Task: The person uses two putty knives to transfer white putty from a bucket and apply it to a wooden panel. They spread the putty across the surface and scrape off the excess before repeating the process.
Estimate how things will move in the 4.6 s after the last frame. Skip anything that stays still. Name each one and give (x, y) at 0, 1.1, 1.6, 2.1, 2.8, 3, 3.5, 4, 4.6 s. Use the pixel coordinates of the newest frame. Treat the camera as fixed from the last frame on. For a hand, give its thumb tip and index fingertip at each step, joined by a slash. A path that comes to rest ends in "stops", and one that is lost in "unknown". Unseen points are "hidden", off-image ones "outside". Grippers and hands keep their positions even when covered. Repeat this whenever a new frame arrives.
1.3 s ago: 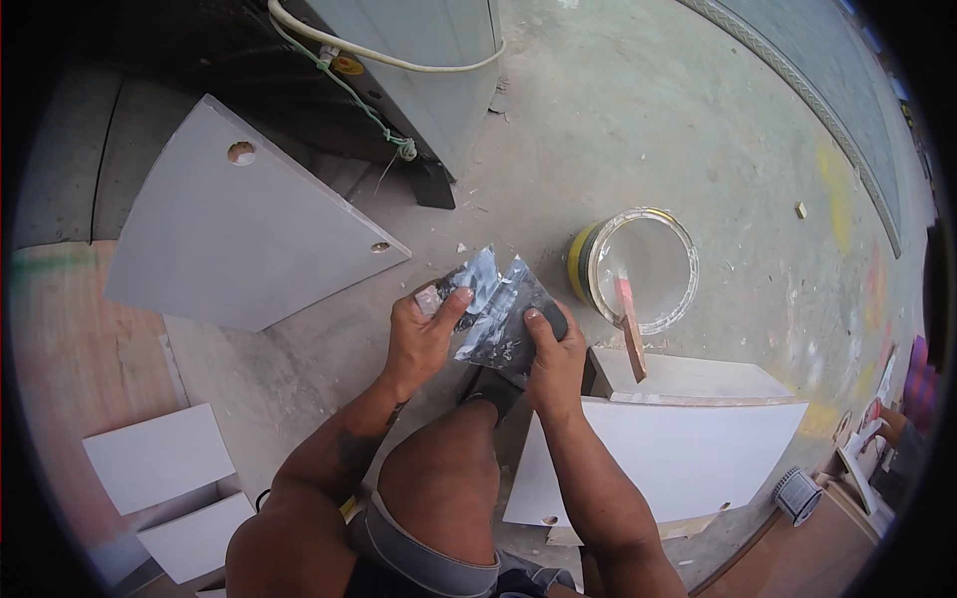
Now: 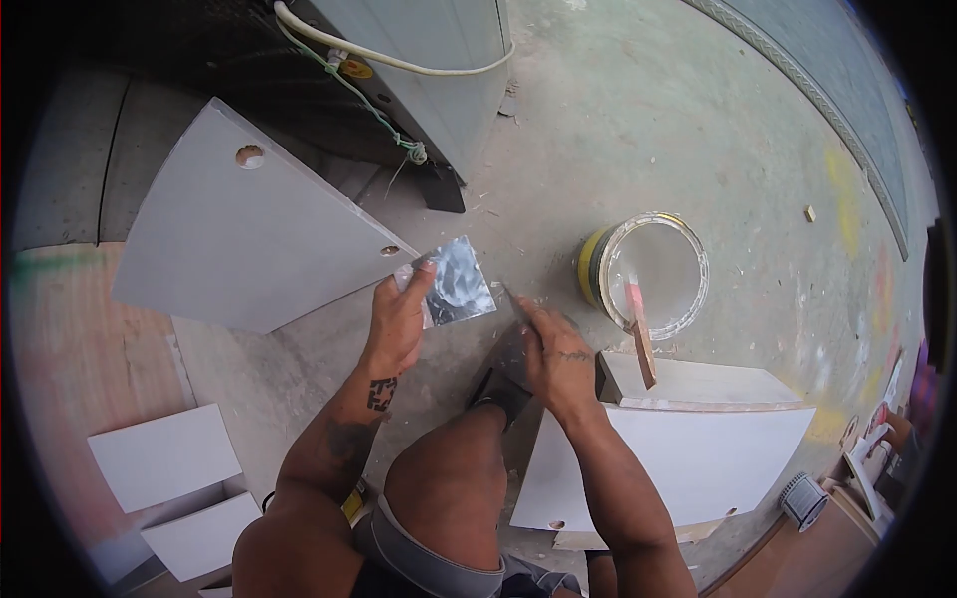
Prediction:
putty-smeared metal putty knife: (449, 284) (459, 310) (454, 304) (445, 309) (454, 318) (457, 313) (473, 262) (474, 279) (491, 309)
wide dark putty scraper: (519, 317) (488, 312) (475, 328) (462, 340) (488, 313) (527, 285) (523, 334) (522, 338) (520, 342)
left hand: (431, 268)/(438, 258) (473, 341)/(491, 333) (479, 331)/(495, 314) (469, 333)/(479, 327) (457, 313)/(470, 333) (441, 301)/(458, 319) (452, 235)/(450, 255) (463, 254)/(452, 272) (474, 275)/(469, 285)
right hand: (530, 334)/(526, 297) (485, 354)/(465, 310) (475, 375)/(450, 335) (470, 371)/(445, 333) (491, 343)/(479, 300) (530, 308)/(534, 273) (521, 308)/(497, 319) (508, 306)/(489, 319) (518, 301)/(501, 317)

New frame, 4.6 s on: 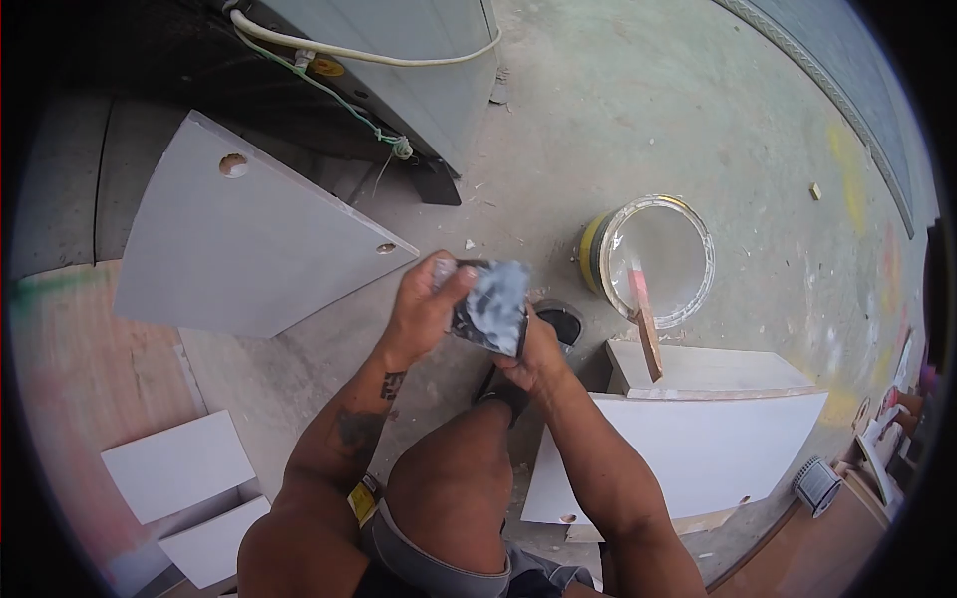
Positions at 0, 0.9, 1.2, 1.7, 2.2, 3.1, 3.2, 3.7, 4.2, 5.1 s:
putty-smeared metal putty knife: (487, 303) (471, 290) (478, 301) (479, 307) (486, 308) (492, 315) (494, 318) (501, 325) (494, 307) (496, 304)
wide dark putty scraper: (522, 335) (522, 316) (531, 324) (535, 333) (542, 327) (544, 338) (545, 342) (544, 341) (552, 325) (529, 338)
left hand: (468, 270)/(464, 280) (444, 273)/(447, 284) (469, 289)/(476, 280) (477, 300)/(486, 298) (480, 298)/(489, 294) (490, 308)/(497, 319) (496, 313)/(501, 324) (504, 317)/(507, 326) (492, 302)/(499, 299) (499, 299)/(506, 296)
right hand: (519, 293)/(501, 311) (517, 325)/(525, 294) (523, 330)/(531, 294) (525, 342)/(526, 302) (532, 340)/(538, 305) (527, 345)/(529, 312) (527, 348)/(528, 319) (526, 355)/(520, 339) (542, 343)/(545, 316) (534, 348)/(550, 305)

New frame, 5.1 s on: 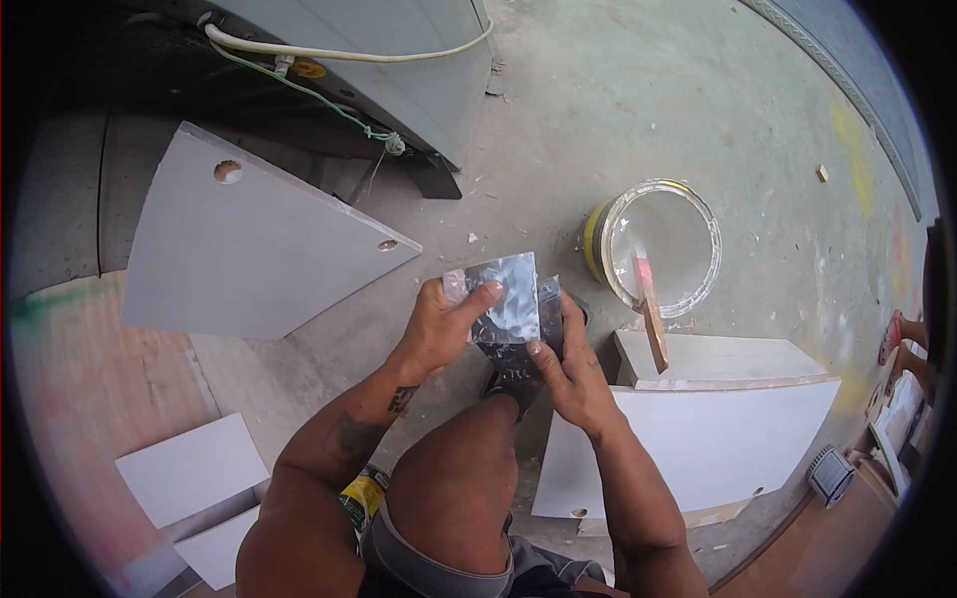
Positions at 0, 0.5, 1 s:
putty-smeared metal putty knife: (496, 298) (507, 303) (464, 272)
wide dark putty scraper: (531, 330) (531, 342) (537, 350)
left hand: (498, 292)/(506, 289) (510, 296)/(518, 296) (457, 267)/(462, 255)
right hand: (536, 341)/(552, 296) (537, 348)/(553, 300) (556, 342)/(555, 336)

